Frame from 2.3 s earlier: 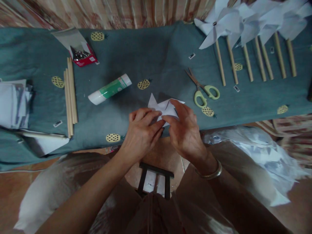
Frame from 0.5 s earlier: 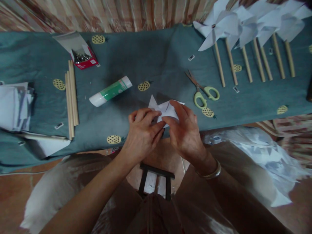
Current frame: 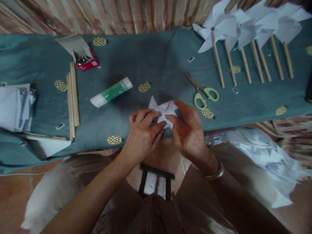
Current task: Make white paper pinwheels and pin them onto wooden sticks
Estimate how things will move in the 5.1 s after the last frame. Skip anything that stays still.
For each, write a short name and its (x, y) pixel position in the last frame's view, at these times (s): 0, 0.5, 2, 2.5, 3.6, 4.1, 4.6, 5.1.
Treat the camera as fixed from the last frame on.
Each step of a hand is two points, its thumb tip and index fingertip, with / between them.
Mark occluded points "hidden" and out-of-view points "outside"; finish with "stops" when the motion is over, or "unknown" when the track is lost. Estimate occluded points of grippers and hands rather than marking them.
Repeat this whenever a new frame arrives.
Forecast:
white paper pinwheel: (163, 114) (163, 114) (166, 112) (166, 109) (154, 113) (157, 115) stops
left hand: (163, 129)/(167, 125) (163, 129)/(166, 125) (163, 128)/(168, 120) (157, 120)/(135, 88) (157, 114)/(156, 113) (161, 117)/(159, 114) stops
right hand: (174, 125)/(164, 119) (172, 124)/(164, 120) (173, 120)/(177, 98) (175, 115)/(186, 92) (167, 131)/(164, 131) (166, 122)/(165, 124) stops

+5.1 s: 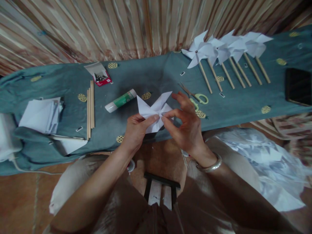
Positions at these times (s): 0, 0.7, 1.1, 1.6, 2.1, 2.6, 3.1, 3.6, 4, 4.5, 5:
white paper pinwheel: (157, 114) (158, 114) (158, 114) (156, 113) (157, 111) (153, 113) (147, 113) (132, 106) (92, 90) (101, 93) (87, 94)
left hand: (161, 116)/(159, 115) (161, 116)/(159, 115) (162, 115)/(159, 115) (160, 114)/(157, 113) (158, 114)/(157, 113) (155, 117)/(151, 116) (148, 117)/(147, 116) (132, 108)/(130, 107) (95, 92)/(95, 91) (104, 96)/(104, 96) (88, 96)/(93, 96)
right hand: (164, 118)/(165, 121) (164, 118)/(163, 120) (164, 118)/(162, 120) (163, 120)/(161, 120) (168, 110)/(168, 106) (151, 115)/(159, 102) (146, 116)/(152, 103) (150, 99)/(153, 95) (154, 97)/(154, 97) (131, 98)/(132, 98) (104, 82)/(102, 80)

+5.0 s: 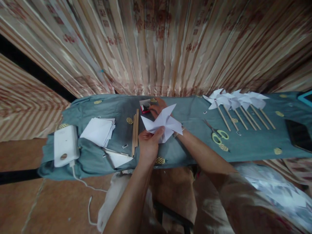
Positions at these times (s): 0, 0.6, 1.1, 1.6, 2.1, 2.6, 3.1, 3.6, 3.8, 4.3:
white paper pinwheel: (163, 125) (156, 122) (151, 120) (151, 118) (152, 117) (154, 119) (161, 124) stops
left hand: (167, 127)/(163, 126) (159, 125)/(155, 123) (155, 122)/(151, 122) (157, 121)/(151, 123) (158, 120)/(153, 119) (158, 122)/(154, 121) (164, 126)/(161, 125) stops
right hand: (152, 111)/(149, 109) (141, 106)/(141, 100) (142, 104)/(143, 105) (142, 103)/(143, 103) (142, 103)/(143, 103) (144, 105)/(146, 107) (145, 110)/(145, 103) unknown

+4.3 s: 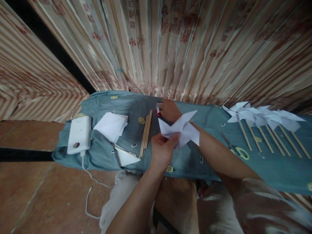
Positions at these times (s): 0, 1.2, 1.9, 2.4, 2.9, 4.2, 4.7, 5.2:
white paper pinwheel: (180, 130) (179, 130) (181, 130) (174, 129) (185, 131) (198, 137) (198, 137) (206, 143)
left hand: (182, 133)/(178, 132) (184, 134)/(178, 133) (186, 133)/(179, 133) (179, 132)/(173, 131) (188, 135)/(183, 132) (200, 140)/(197, 137) (200, 141)/(197, 137) (209, 146)/(205, 143)
right hand: (159, 113)/(159, 107) (163, 107)/(160, 108) (167, 106)/(164, 107) unknown

